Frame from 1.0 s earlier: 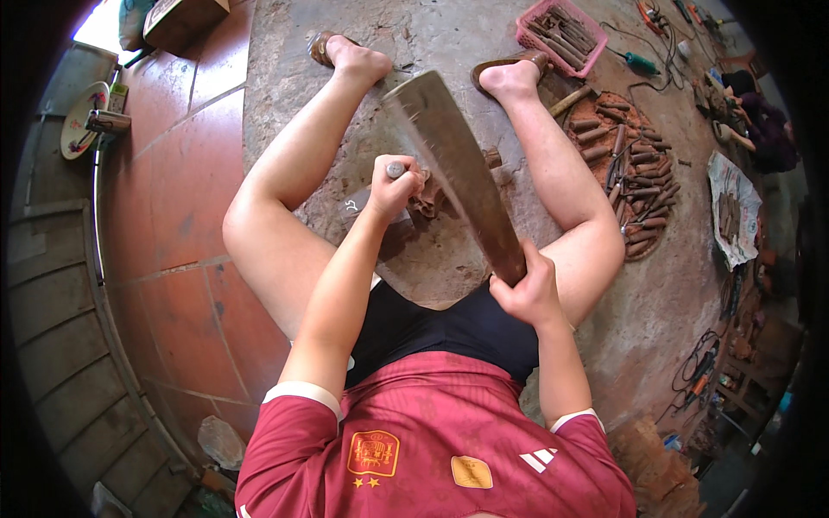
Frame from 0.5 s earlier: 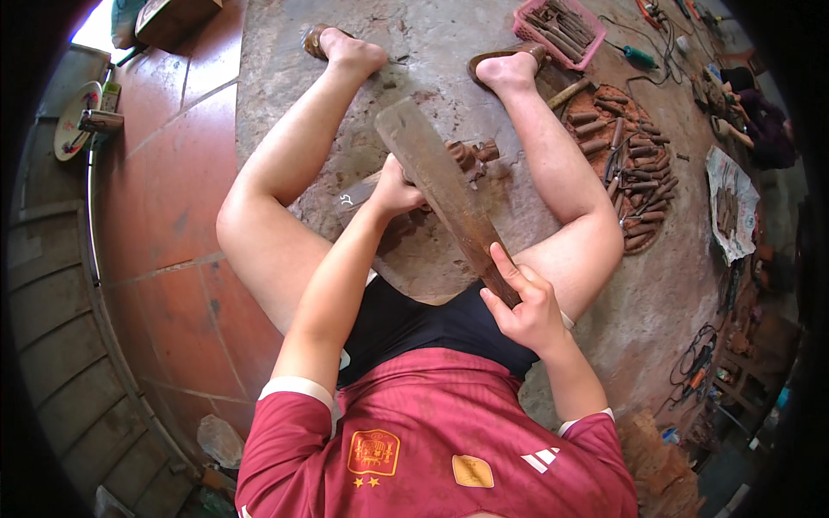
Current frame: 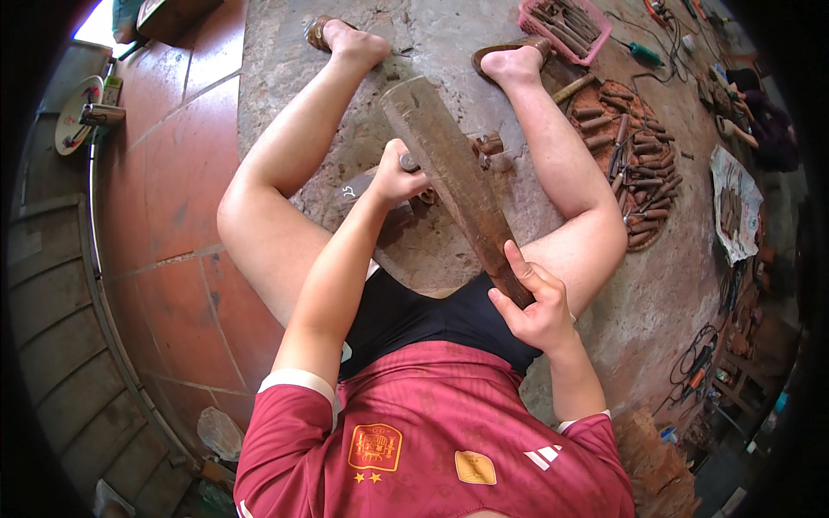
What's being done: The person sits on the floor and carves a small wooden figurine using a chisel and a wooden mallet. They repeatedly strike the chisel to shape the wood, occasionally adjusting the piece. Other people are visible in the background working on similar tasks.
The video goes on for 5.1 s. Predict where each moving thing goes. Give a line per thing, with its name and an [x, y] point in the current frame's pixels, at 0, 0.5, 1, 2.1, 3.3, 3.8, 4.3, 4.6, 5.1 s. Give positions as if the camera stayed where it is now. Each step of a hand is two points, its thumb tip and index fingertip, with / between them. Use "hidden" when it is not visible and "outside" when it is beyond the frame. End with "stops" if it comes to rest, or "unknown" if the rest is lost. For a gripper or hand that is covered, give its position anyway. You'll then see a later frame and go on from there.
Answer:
long flat wooden mallet: [456, 184] [446, 186] [447, 189] [446, 192] [458, 207] [523, 189] [476, 135] [448, 99] [477, 101]
wood-handled chisel: [409, 163] hidden hidden [402, 158] hidden [394, 164] [376, 131] [393, 141] [419, 156]
left hand: [440, 170]/[439, 163] [445, 174]/[444, 153] [448, 179]/[450, 158] [439, 164]/[438, 150] [456, 198]/[458, 177] [420, 158]/[417, 171] [395, 125]/[396, 109] [412, 161]/[419, 143] [424, 149]/[448, 136]
right hand: [497, 293]/[508, 238] [497, 292]/[504, 239] [489, 295]/[495, 239] [489, 295]/[497, 238] [490, 305]/[502, 259] [513, 272]/[541, 227] [479, 194]/[508, 158] [471, 146]/[480, 109] [501, 146]/[514, 116]

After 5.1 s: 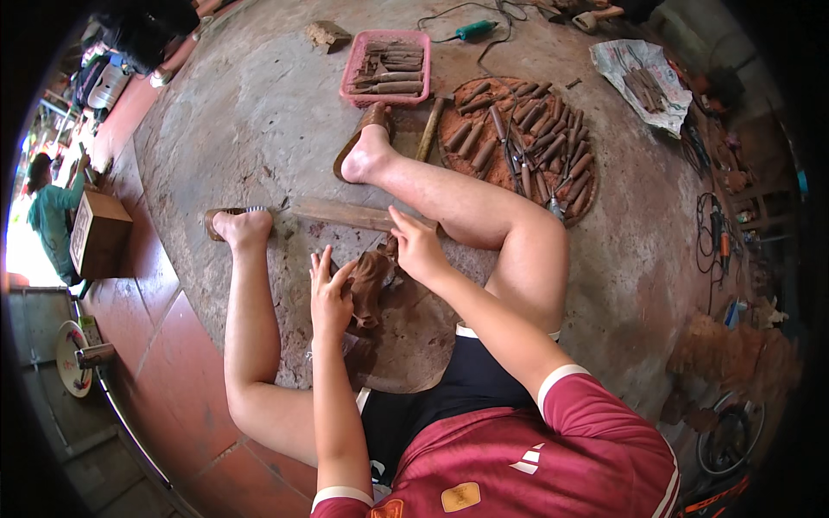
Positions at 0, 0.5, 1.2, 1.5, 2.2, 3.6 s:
wood-handled chisel: [346, 290] [346, 292] [335, 215] [342, 208] stops
green electric rotary tool: hidden hidden hidden hidden [545, 233] [557, 167]
left hand: [344, 284]/[353, 262] [348, 286]/[353, 265] [340, 213]/[332, 184] [351, 290]/[319, 264] [342, 327]/[312, 314] [374, 340]/[314, 309]
right hand: [400, 238]/[393, 204] [428, 291]/[428, 205] [412, 340]/[402, 313] [520, 299]/[517, 280] [537, 270]/[552, 268] [584, 211]/[557, 160]

